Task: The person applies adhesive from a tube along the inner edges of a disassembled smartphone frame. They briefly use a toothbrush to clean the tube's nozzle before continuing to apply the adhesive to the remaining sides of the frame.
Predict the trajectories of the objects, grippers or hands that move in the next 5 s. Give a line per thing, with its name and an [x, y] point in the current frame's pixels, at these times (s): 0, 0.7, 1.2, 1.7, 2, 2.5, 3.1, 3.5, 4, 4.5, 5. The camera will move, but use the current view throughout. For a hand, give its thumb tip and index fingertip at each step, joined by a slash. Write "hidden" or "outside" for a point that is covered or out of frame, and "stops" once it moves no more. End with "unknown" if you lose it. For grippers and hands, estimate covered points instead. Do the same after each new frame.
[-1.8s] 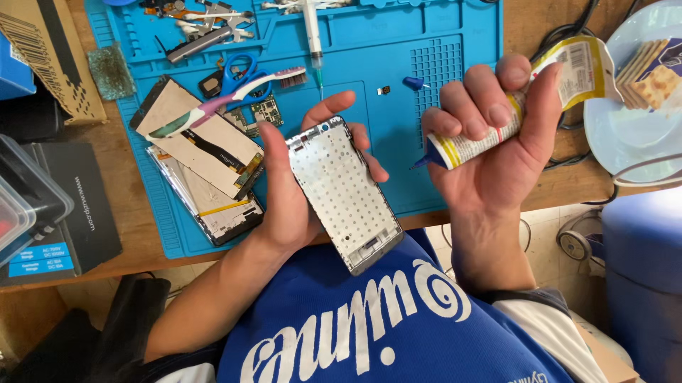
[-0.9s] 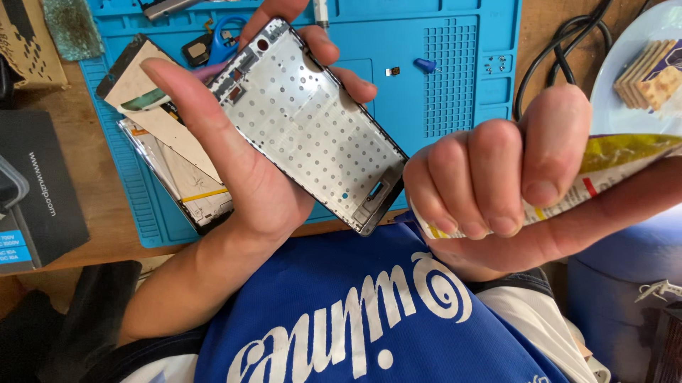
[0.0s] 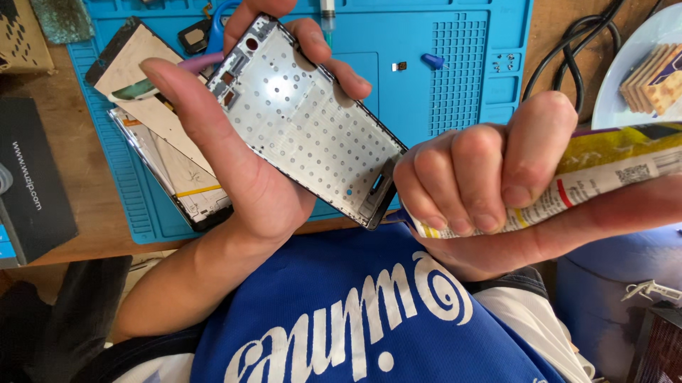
silver and black smartphone frame: [307, 124] [304, 123] [305, 121] [305, 121] [306, 123] [305, 121] [304, 121] [303, 124] [280, 122] [316, 141] [287, 157]
yellow and white adhesive tube: [552, 196] [541, 194] [539, 201] [540, 196] [548, 189] [547, 195] [543, 189] [543, 186] [618, 130] [531, 113] [563, 114]
left hand: [158, 83]/[292, 14] [157, 80]/[288, 11] [161, 83]/[288, 10] [169, 84]/[287, 17] [165, 81]/[288, 14] [168, 89]/[276, 14] [166, 91]/[277, 11] [165, 86]/[277, 17] [104, 133]/outside [258, 221]/[184, 26] [333, 203]/[306, 105]
right hand: [662, 208]/[517, 196] [641, 203]/[506, 195] [635, 225]/[503, 204] [642, 219]/[505, 197] [660, 211]/[519, 189] [653, 219]/[513, 200] [638, 206]/[512, 190] [645, 202]/[513, 187] outside/[626, 124] [625, 60]/[547, 100] [645, 74]/[646, 35]

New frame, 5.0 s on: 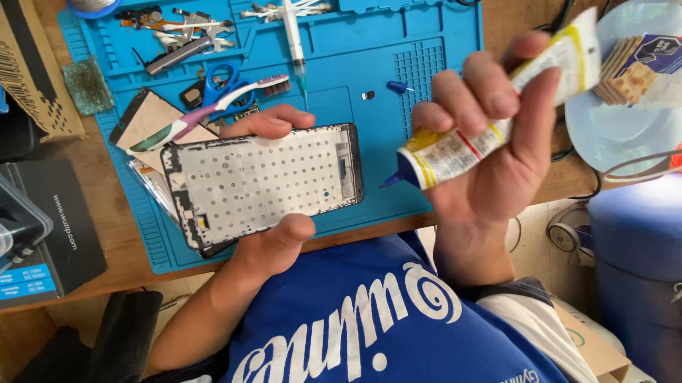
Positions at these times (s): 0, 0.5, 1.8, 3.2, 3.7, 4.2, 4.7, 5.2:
silver and black smartphone frame: [264, 183] [275, 192] [288, 192] [294, 186] stops
yellow and white adhesive tube: [492, 119] [538, 163] [512, 171] [508, 166] [506, 165] stops
left hand: [306, 218]/[279, 138] [327, 252]/[289, 147] [334, 248]/[306, 150] [326, 233]/[312, 147] stops
right hand: [554, 77]/[535, 47] [667, 135]/[550, 155] [629, 159]/[515, 165] [620, 150]/[508, 157] [617, 151]/[505, 154] [614, 151]/[504, 154] [619, 148]/[507, 156] [613, 148]/[502, 152]

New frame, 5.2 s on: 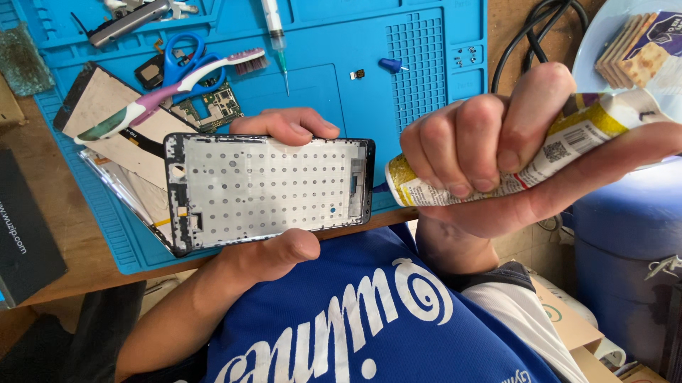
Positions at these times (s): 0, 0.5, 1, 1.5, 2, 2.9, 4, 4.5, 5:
right hand: [674, 156]/[522, 150] [668, 155]/[525, 153] [671, 159]/[520, 158] [660, 159]/[513, 157] [650, 164]/[520, 160] [668, 165]/[522, 159] [662, 162]/[522, 158] stops

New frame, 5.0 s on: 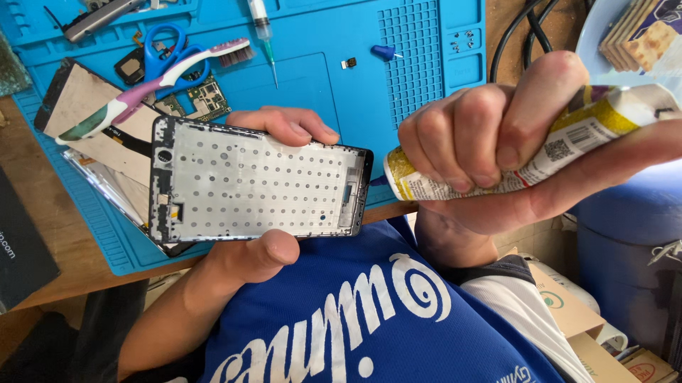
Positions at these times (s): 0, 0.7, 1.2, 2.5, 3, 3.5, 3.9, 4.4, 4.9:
yellow and white adhesive tube: [525, 163] [520, 160] [520, 158] [527, 152] [530, 153] [526, 151] [525, 150] [530, 149] [534, 150]
right hand: [672, 155]/[523, 150] [667, 152]/[515, 149] [664, 152]/[513, 148] [661, 144]/[521, 143] [671, 148]/[522, 146] [677, 146]/[524, 145] [668, 146]/[518, 145] [676, 138]/[523, 140] outside/[527, 143]

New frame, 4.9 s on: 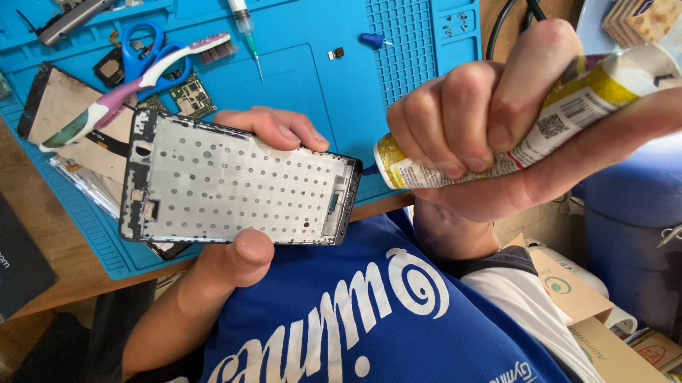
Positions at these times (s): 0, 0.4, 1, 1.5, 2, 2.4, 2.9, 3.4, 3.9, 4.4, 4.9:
silver and black smartphone frame: [241, 186] [248, 187] [249, 187] [253, 188] [250, 185] [249, 185] [244, 182] [149, 182] [90, 200] [109, 209] [137, 191]
yellow and white adhesive tube: [521, 140] [525, 142] [523, 139] [524, 138] [532, 137] [527, 140] [526, 148] [541, 106] [528, 117] [498, 169] [523, 78]
left hand: [254, 254]/[285, 145] [261, 255]/[289, 146] [262, 257]/[290, 147] [267, 255]/[293, 150] [261, 253]/[290, 147] [257, 248]/[291, 146] [245, 248]/[283, 143] [47, 256]/[153, 113] outside/[139, 133] [38, 281]/[127, 140] [70, 257]/[171, 130]
right hand: outside/[515, 133] [438, 180]/[541, 136] [679, 125]/[518, 132] [641, 94]/[531, 133] outside/[531, 132] outside/[528, 134] outside/[512, 139] [629, 103]/[618, 64] [616, 102]/[594, 65] [538, 167]/[575, 155] [661, 52]/[533, 41]

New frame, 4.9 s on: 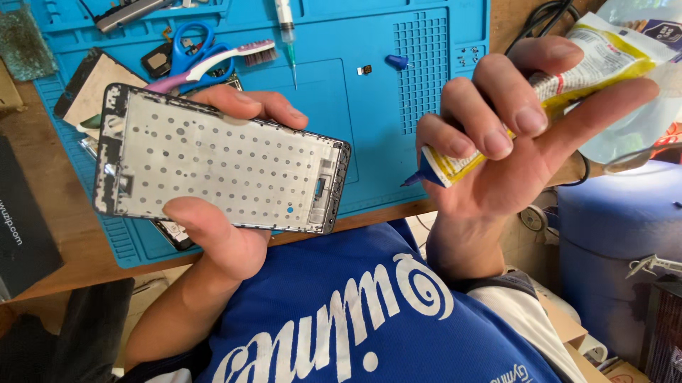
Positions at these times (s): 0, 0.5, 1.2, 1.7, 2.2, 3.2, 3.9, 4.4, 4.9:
silver and black smartphone frame: [224, 164] [239, 158] [258, 169] [267, 180] [273, 175] stops
yellow and white adhesive tube: [543, 101] [533, 105] [551, 149] [546, 195] [529, 172] [512, 165] [510, 173] stops
left hand: [180, 211]/[246, 116] [206, 198]/[260, 113] [272, 224]/[281, 123] [310, 250]/[282, 127] [318, 237]/[287, 125] stops
right hand: [651, 91]/[561, 70] [619, 82]/[522, 117] [636, 150]/[533, 161] [565, 230]/[543, 215] [449, 197]/[516, 184] [531, 187]/[490, 184] [522, 199]/[480, 190] stops

